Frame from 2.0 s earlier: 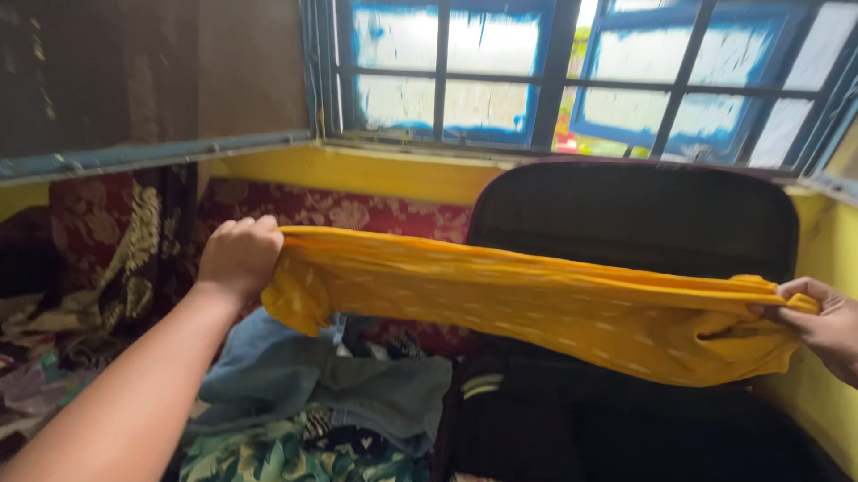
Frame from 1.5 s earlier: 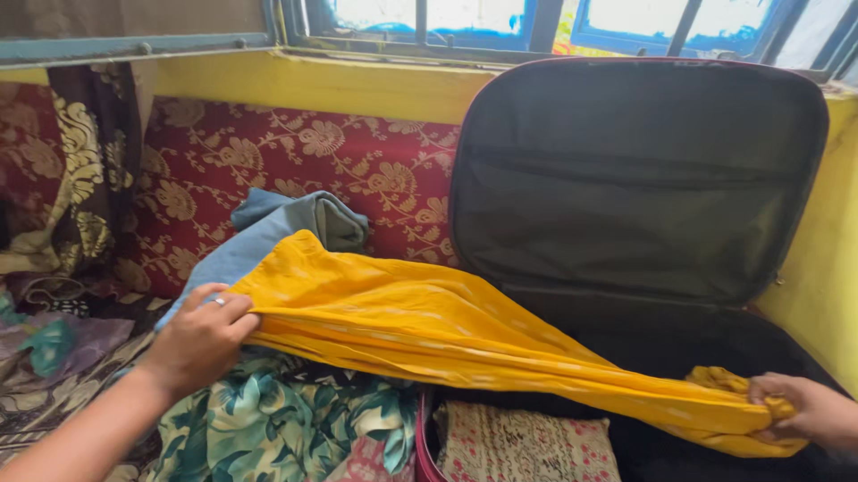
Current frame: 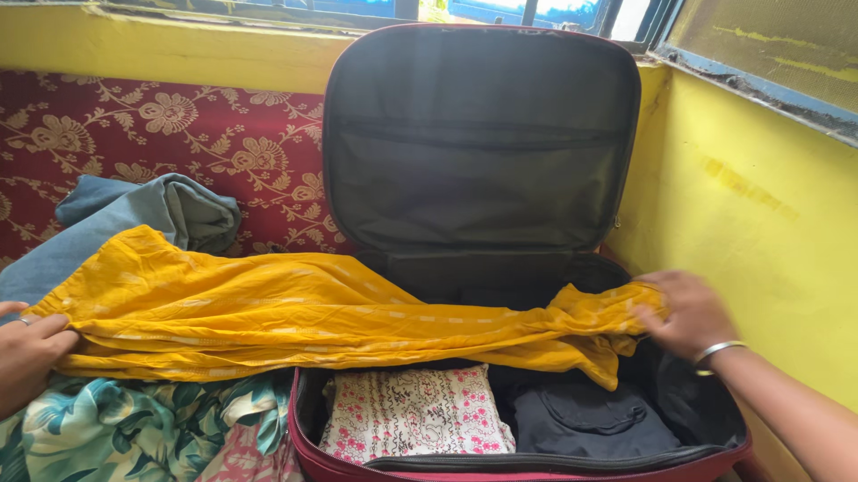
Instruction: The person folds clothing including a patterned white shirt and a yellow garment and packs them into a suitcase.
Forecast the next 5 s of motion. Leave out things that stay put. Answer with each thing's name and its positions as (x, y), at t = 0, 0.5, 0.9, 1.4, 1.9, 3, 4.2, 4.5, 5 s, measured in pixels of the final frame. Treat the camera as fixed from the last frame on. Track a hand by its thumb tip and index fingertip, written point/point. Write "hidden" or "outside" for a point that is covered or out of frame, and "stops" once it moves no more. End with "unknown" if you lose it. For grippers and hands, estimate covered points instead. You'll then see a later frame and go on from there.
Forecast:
yellow kurta with white dashes: (349, 319) (361, 302) (388, 276) (357, 334) (355, 346) (363, 347) (353, 336) (359, 328) (383, 333)
left hand: (49, 357)/(75, 342) (53, 342)/(73, 323) (34, 307)/(49, 287) (25, 369)/(53, 355) (106, 266)/(132, 262) (336, 288)/(332, 269) (404, 380)/(416, 318) (545, 397)/(550, 356) (662, 431)/(672, 362)
right hand: (645, 314)/(648, 283) (645, 262)/(630, 246) (710, 232)/(699, 212) (715, 402)/(702, 376) (626, 313)/(623, 312) (622, 337)/(608, 331) (606, 309)/(614, 298) (693, 326)/(697, 341) (744, 395)/(691, 354)

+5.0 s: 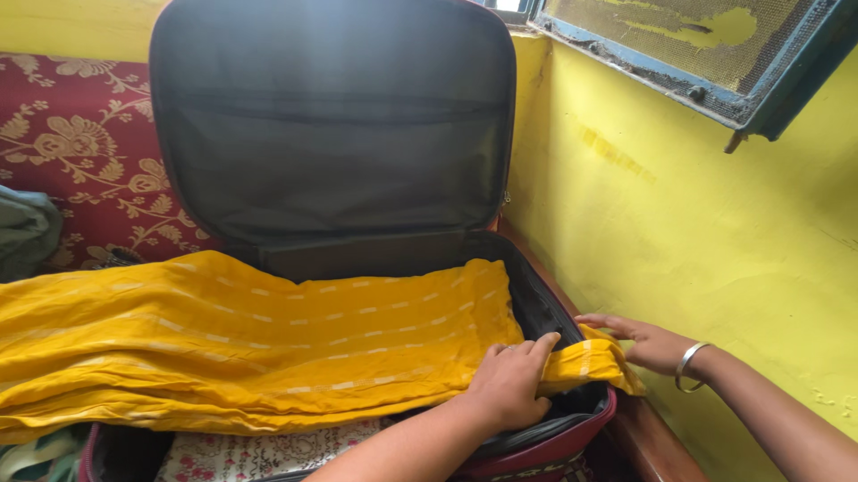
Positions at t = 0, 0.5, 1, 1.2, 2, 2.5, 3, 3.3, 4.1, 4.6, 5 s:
yellow kurta with white dashes: (228, 341) (235, 344) (220, 345) (216, 346) (223, 347) (213, 346) stops
left hand: (543, 404)/(551, 334) (541, 380)/(548, 353) (465, 305)/(458, 293) (413, 321)/(398, 313) (356, 313)/(366, 316) (349, 325)/(340, 319) (326, 296)/(334, 290) (316, 286)/(325, 294) (327, 308)/(323, 286) (318, 406)/(330, 385) (312, 451)/(324, 435)
right hand: (622, 356)/(578, 323) (626, 335)/(602, 315) (468, 267)/(435, 244) (441, 295)/(416, 259) (398, 310)/(400, 288) (357, 269)/(356, 269) (357, 260)/(352, 260) (373, 275)/(359, 264) (426, 312)/(430, 299) (407, 391)/(409, 386) (442, 408)/(437, 409)

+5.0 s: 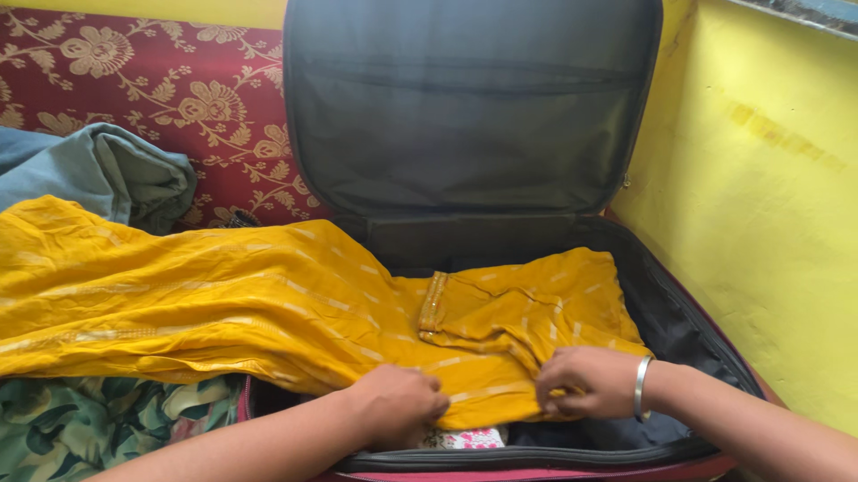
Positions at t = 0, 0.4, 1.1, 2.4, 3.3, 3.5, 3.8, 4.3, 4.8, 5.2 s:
left hand: (422, 428)/(431, 413) (506, 434)/(510, 407) (550, 419)/(555, 350) (550, 417)/(584, 395) (575, 399)/(596, 359) (576, 393)/(589, 368) (577, 411)/(584, 376) (585, 412)/(593, 375) (549, 427)/(544, 436) (430, 305)/(420, 309)
right hand: (555, 403)/(549, 404) (583, 335)/(568, 324) (608, 342)/(597, 334) (624, 348)/(628, 360) (669, 381)/(641, 372) (659, 373)/(647, 372) (652, 362)/(645, 360) (667, 358)/(669, 360) (626, 355)/(618, 344) (532, 313)/(527, 303)

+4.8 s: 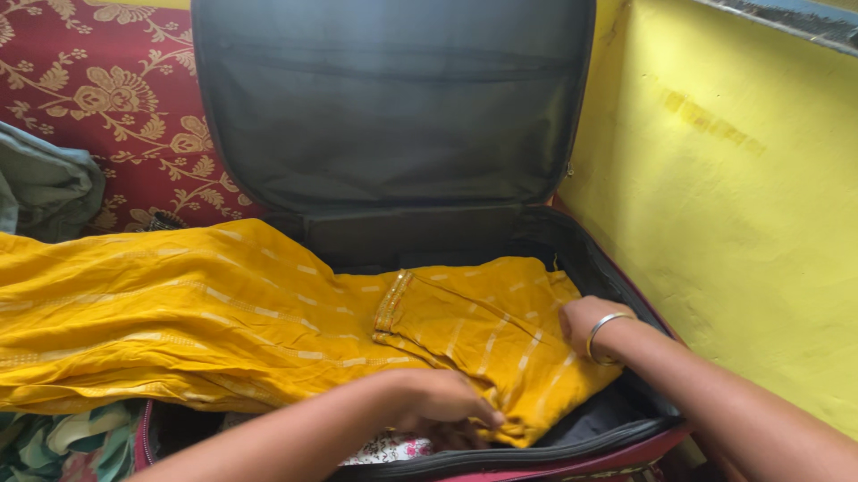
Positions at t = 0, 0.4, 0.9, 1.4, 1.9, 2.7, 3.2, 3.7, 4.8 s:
yellow kurta with white dashes: (261, 316) (246, 313) (252, 312) (244, 309) (251, 315) (243, 318) (222, 302) (203, 300) (188, 314)
left hand: (498, 420)/(495, 430) (380, 303)/(371, 307) (389, 307)/(392, 309) (390, 310)/(385, 316) (370, 308)/(365, 287) (230, 356)/(256, 309) (115, 406)/(164, 341) (58, 385)/(62, 333) outside
right hand: (574, 341)/(568, 331) (484, 305)/(478, 295) (410, 322)/(409, 314) (475, 314)/(485, 303) (496, 349)/(489, 347) (403, 318)/(402, 312) (219, 396)/(202, 350) (188, 366)/(185, 340) (261, 359)/(223, 333)

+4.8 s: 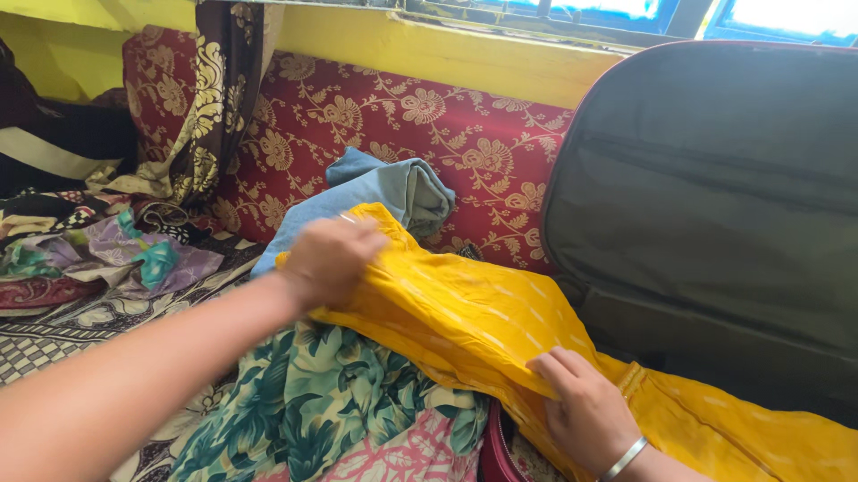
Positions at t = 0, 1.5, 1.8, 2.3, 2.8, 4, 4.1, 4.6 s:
yellow kurta with white dashes: (523, 341) (495, 318) (490, 317) (474, 316) (461, 313) (441, 334) (439, 330) (469, 308)
left hand: (369, 263)/(374, 251) (305, 254)/(311, 268) (301, 247)/(306, 255) (298, 227)/(314, 253) (309, 263)/(320, 229) (315, 268)/(316, 267) (301, 249)/(307, 255) (256, 238)/(292, 246)
right hand: (554, 402)/(533, 367) (306, 284)/(320, 263) (318, 261)/(314, 253) (304, 258)/(297, 251) (360, 220)/(368, 209) (354, 198)/(362, 195) (356, 193)/(365, 189) (280, 257)/(295, 249)

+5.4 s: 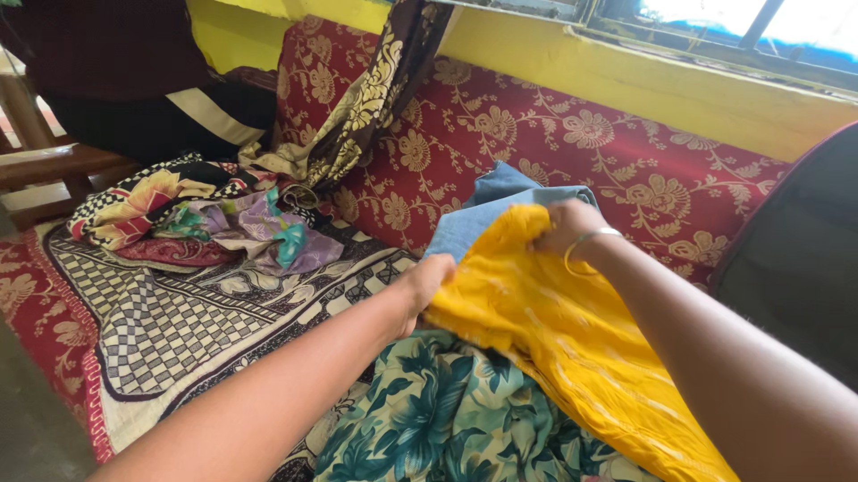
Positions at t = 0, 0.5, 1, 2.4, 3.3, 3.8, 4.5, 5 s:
yellow kurta with white dashes: (623, 375) (647, 382) (661, 388) (634, 380) (721, 424) (718, 449) outside outside
left hand: (458, 267)/(463, 284) (442, 265)/(430, 266) (435, 271)/(437, 275) (494, 265)/(491, 247) (729, 481)/(720, 451) (635, 328)/(616, 304) (657, 347)/(656, 335) (813, 480)/(805, 439)
right hand: (531, 252)/(547, 230) (558, 265)/(562, 226) (492, 337)/(524, 290) (562, 250)/(554, 236) (696, 325)/(686, 302) (765, 366)/(759, 350) (718, 392)/(680, 385) outside/(796, 435)

